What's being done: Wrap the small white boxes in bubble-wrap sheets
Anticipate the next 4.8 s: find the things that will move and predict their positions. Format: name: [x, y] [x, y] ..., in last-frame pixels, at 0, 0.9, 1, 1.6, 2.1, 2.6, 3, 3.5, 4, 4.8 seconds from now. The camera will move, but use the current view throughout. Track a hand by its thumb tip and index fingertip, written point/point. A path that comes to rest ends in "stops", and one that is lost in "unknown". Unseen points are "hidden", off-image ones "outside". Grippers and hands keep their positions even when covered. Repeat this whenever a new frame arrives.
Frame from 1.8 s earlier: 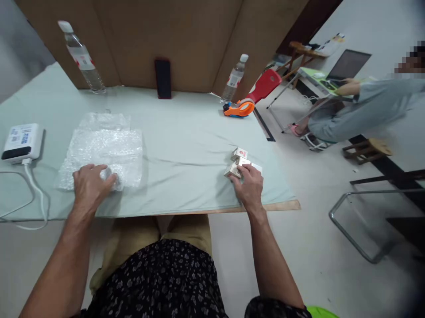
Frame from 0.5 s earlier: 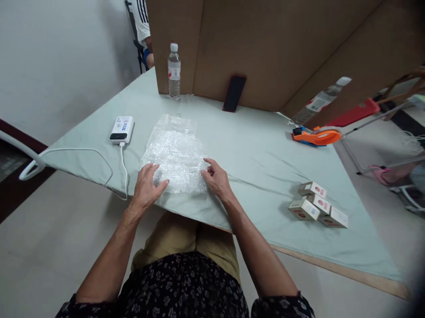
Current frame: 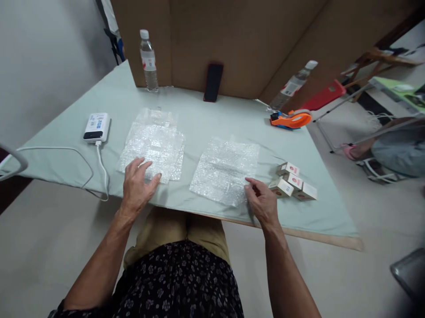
bubble-wrap sheet: [226, 171] [225, 176] [227, 175] [227, 175] [226, 169] [228, 164] [227, 163] [230, 168] [231, 171] [232, 174]
small white box: [282, 187] [282, 187] [281, 189] [266, 188] [226, 178] [227, 178] [227, 176] [227, 181] [228, 184] [229, 185]
left hand: [158, 174]/[153, 164] [222, 186]/[219, 169] [222, 185]/[220, 169] [213, 205]/[217, 189] [211, 195]/[216, 196] [221, 180]/[222, 180] [224, 176]/[223, 177] [224, 179]/[222, 180] stops
right hand: [246, 186]/[244, 180] [258, 188]/[253, 182] [280, 193]/[282, 184] [264, 192]/[271, 182] [223, 184]/[223, 173] [236, 193]/[238, 181] [237, 177]/[238, 180] [235, 179]/[236, 181] [238, 182]/[240, 188] [252, 184]/[249, 182]

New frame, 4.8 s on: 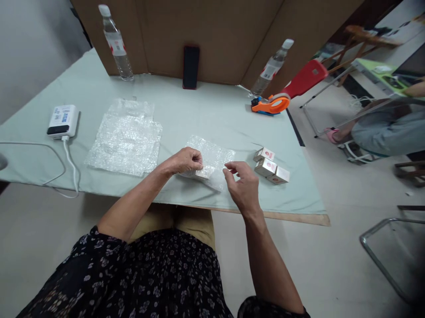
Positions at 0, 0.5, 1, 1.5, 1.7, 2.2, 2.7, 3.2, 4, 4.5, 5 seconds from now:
bubble-wrap sheet: [208, 161] [205, 159] [205, 158] [209, 156] [213, 156] [216, 159] [215, 166] [214, 163] [207, 158] stops
left hand: [200, 167]/[198, 167] [184, 162]/[187, 159] [181, 164]/[174, 161] [187, 165]/[184, 164] [196, 166]/[195, 163] [201, 172]/[204, 173] [202, 175]/[208, 171] [202, 177]/[207, 173] [201, 176]/[208, 161] [204, 171]/[207, 158] [204, 173]/[209, 170]
right hand: [224, 168]/[221, 167] [199, 175]/[196, 170] [197, 174]/[195, 168] [196, 174]/[196, 170] [200, 174]/[198, 166] [208, 178]/[204, 173] [228, 183]/[234, 177] [217, 173]/[228, 161] [210, 173]/[208, 160] [208, 178]/[204, 156] [218, 162]/[217, 151]

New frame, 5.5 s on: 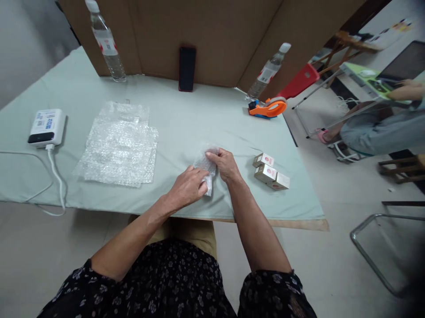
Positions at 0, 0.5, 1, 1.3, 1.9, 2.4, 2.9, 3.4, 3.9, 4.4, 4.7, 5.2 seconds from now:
bubble-wrap sheet: [207, 170] [205, 184] [203, 181] [201, 179] [199, 179] [199, 177] [198, 179] [197, 180] [226, 150] [237, 140] stops
small white box: [207, 185] [204, 188] [203, 182] [201, 180] [199, 180] [199, 179] [198, 181] [197, 181] [226, 151] [237, 141] stops
bubble-wrap sheet: [124, 153] [124, 153] [124, 153] [124, 153] [124, 153] [124, 153] [124, 153] [124, 153] [124, 153] [124, 153] [124, 153] [119, 145]
bubble-wrap sheet: hidden hidden hidden hidden hidden hidden hidden hidden hidden hidden [116, 155] [115, 146]
left hand: [203, 182]/[210, 178] [202, 184]/[204, 165] [199, 189]/[204, 172] [199, 186]/[204, 171] [196, 181]/[197, 161] [197, 179]/[198, 160] [198, 178]/[198, 162] [198, 174]/[198, 160] [199, 177]/[193, 156] [198, 184]/[202, 170] [169, 201]/[172, 198] [132, 179]/[145, 177]
right hand: [206, 153]/[209, 156] [206, 184]/[201, 182] [204, 182]/[205, 174] [205, 173]/[205, 177] [210, 170]/[204, 174] [205, 166]/[204, 169] [205, 171]/[202, 174] [195, 188]/[196, 172] [225, 157]/[227, 145] [233, 144]/[236, 132] [167, 179]/[160, 167] [161, 158]/[154, 159]

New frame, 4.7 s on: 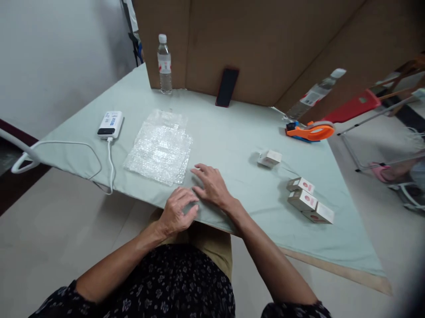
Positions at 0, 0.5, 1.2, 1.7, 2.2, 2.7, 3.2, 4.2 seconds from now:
bubble-wrap sheet: [163, 154] [162, 146] [163, 154] [167, 155] [219, 178] [232, 187] [228, 188] [228, 185]
small white box with red logo: [304, 201] [304, 201] [304, 201] [304, 201] [304, 201] [307, 201] [288, 201] [231, 190]
bubble-wrap sheet: [157, 155] [158, 147] [159, 154] [163, 153] [168, 156] stops
left hand: [198, 206]/[202, 204] [171, 178]/[179, 179] [162, 176]/[171, 178] [162, 174]/[164, 176] [209, 206]/[207, 215] [218, 209]/[222, 207] [213, 208]/[218, 205] [208, 212]/[215, 209]
right hand: [195, 184]/[191, 172] [195, 165]/[188, 164] [191, 173]/[184, 174] [189, 173]/[187, 178] [232, 190]/[232, 190] [302, 206]/[313, 199] [289, 206]/[297, 201] [228, 196]/[235, 186]

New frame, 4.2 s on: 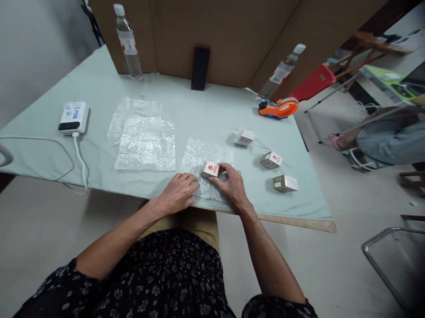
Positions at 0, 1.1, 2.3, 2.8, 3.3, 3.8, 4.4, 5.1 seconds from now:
bubble-wrap sheet: [207, 165] [212, 155] [210, 160] [209, 160] [209, 160] [219, 160] [219, 167] [215, 163]
left hand: [191, 194]/[198, 190] [207, 166]/[206, 169] [204, 170]/[203, 171] [186, 167]/[187, 163] [185, 167]/[180, 163] [203, 169]/[204, 167] [209, 173]/[209, 175] [209, 175]/[209, 177]
right hand: [209, 176]/[214, 166] [216, 168]/[216, 173] [213, 182]/[207, 177] [206, 177]/[202, 173] [208, 175]/[203, 174] [208, 180]/[204, 176] [234, 187]/[242, 178] [220, 174]/[227, 163]

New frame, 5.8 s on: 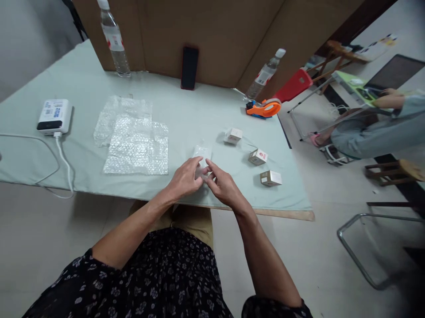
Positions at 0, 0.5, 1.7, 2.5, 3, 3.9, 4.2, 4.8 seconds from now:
bubble-wrap sheet: [203, 161] [203, 162] [205, 171] [199, 177] [199, 174] stops
left hand: [200, 176]/[204, 159] [198, 173]/[203, 162] [197, 174]/[201, 162] [198, 178]/[198, 163] [199, 178]/[197, 167] [197, 174]/[198, 161] stops
right hand: [207, 178]/[203, 159] [217, 166]/[218, 155] [207, 172]/[201, 170] [201, 174]/[201, 175] [197, 182]/[202, 162] [201, 171]/[197, 172] [196, 181]/[196, 172] [199, 181]/[197, 168]

